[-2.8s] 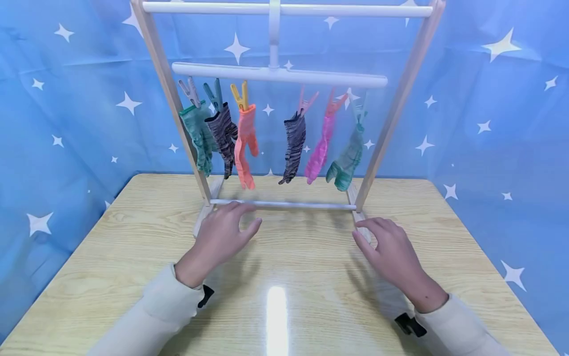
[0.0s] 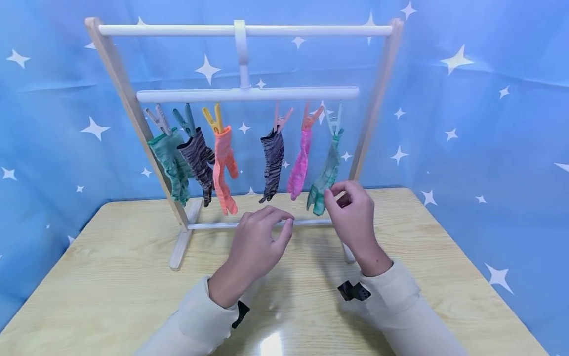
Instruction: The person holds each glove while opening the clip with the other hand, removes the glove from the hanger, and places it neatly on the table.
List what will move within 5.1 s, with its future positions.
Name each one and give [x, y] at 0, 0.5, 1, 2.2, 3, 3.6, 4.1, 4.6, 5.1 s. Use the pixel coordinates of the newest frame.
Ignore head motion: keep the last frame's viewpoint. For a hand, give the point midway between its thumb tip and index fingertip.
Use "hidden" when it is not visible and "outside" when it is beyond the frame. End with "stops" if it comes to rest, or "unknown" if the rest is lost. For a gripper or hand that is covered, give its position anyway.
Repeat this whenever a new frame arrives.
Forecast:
green knit glove: [326, 179] [322, 183] [324, 177] [309, 193] [316, 202] [319, 207] [324, 205] [319, 213] [317, 217]
mint green clothespin: [333, 124] [333, 124] [333, 124] [333, 124] [333, 124] [312, 161] [316, 161] [314, 161] [313, 156]
left hand: [300, 221] [308, 206] [320, 189] [305, 201] [313, 203] [319, 202] [324, 200] [322, 197] [318, 200]
right hand: [334, 193] [325, 203] [314, 216] [305, 233] [335, 154] [317, 149] [317, 144] [317, 139] [317, 138]

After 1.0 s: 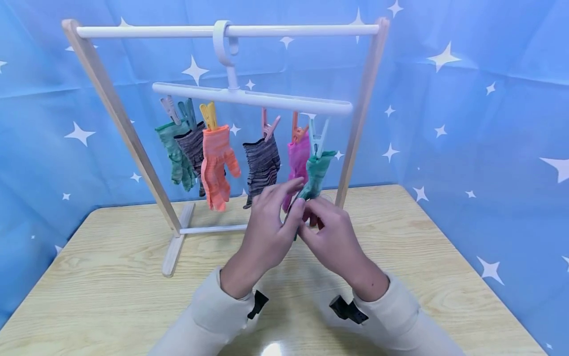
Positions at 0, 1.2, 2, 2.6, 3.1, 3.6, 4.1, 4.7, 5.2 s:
green knit glove: [314, 178] [299, 195] [307, 204] [309, 209] [315, 207] [310, 215] [308, 219] [304, 216] [301, 213]
mint green clothespin: [317, 139] [317, 139] [317, 139] [300, 163] [304, 163] [302, 163] [301, 158] [308, 149] [314, 149]
left hand: [311, 190] [295, 203] [304, 205] [310, 203] [315, 201] [313, 198] [309, 202] [304, 199] [302, 197]
right hand: [305, 218] [296, 235] [324, 155] [306, 150] [306, 145] [306, 140] [306, 139] [318, 141] [322, 148]

